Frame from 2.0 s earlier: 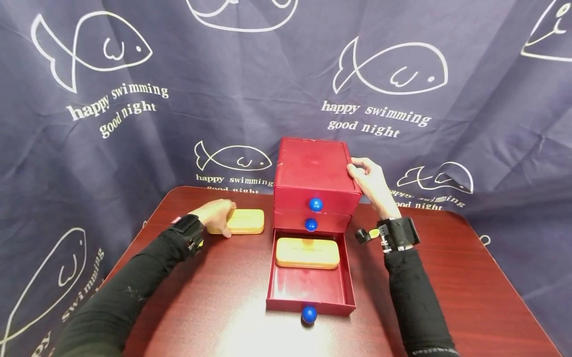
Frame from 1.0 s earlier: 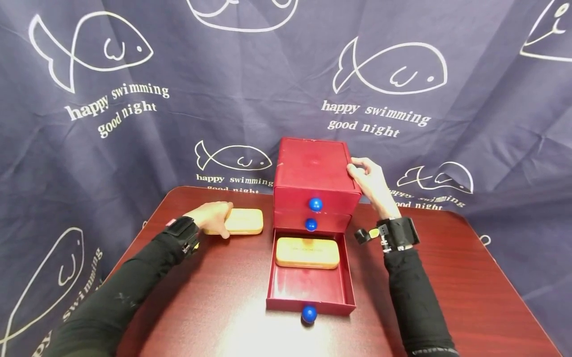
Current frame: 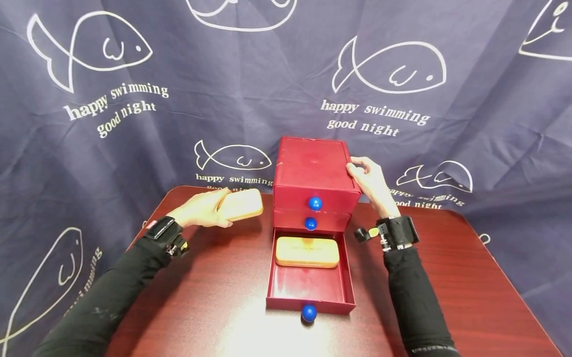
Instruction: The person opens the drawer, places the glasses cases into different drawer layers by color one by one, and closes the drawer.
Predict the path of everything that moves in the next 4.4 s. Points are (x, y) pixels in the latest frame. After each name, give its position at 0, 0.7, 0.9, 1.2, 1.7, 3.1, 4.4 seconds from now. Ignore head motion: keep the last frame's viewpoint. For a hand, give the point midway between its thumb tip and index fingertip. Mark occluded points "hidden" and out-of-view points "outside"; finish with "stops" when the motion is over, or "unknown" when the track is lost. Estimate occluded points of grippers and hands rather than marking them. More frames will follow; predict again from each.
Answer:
yellow glasses case: (238, 205) (240, 217) (246, 225) (254, 238) (264, 250) (293, 270) (306, 275)
left hand: (225, 213) (224, 226) (226, 233) (233, 245) (250, 255) (281, 280) (297, 287)

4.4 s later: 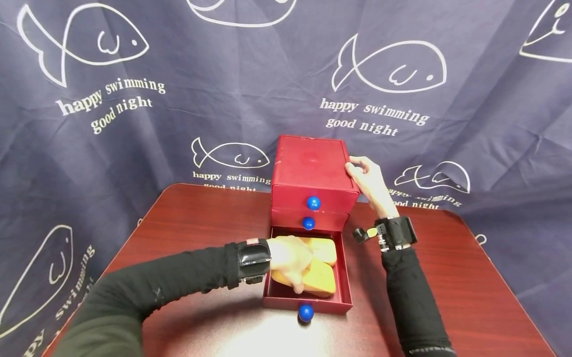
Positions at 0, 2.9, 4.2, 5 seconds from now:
left hand: (294, 288) (295, 292) (318, 334) (315, 325)

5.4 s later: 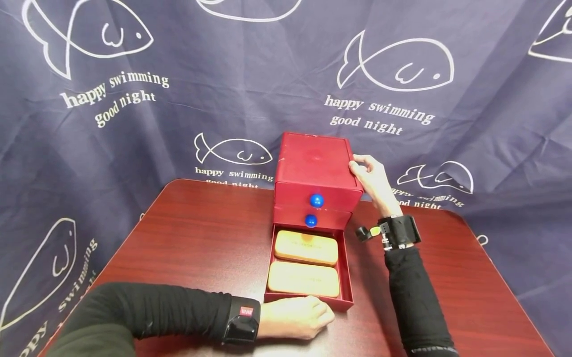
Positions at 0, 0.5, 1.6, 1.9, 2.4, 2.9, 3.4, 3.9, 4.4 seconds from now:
yellow glasses case: (304, 279) (303, 276) (305, 255) (304, 245) (304, 236) hidden hidden hidden hidden
red drawer with blue knob: (307, 271) (307, 269) (309, 256) (308, 249) (308, 244) (309, 240) (309, 236) stops
left hand: (321, 320) (316, 312) (321, 285) (317, 272) (318, 262) unknown

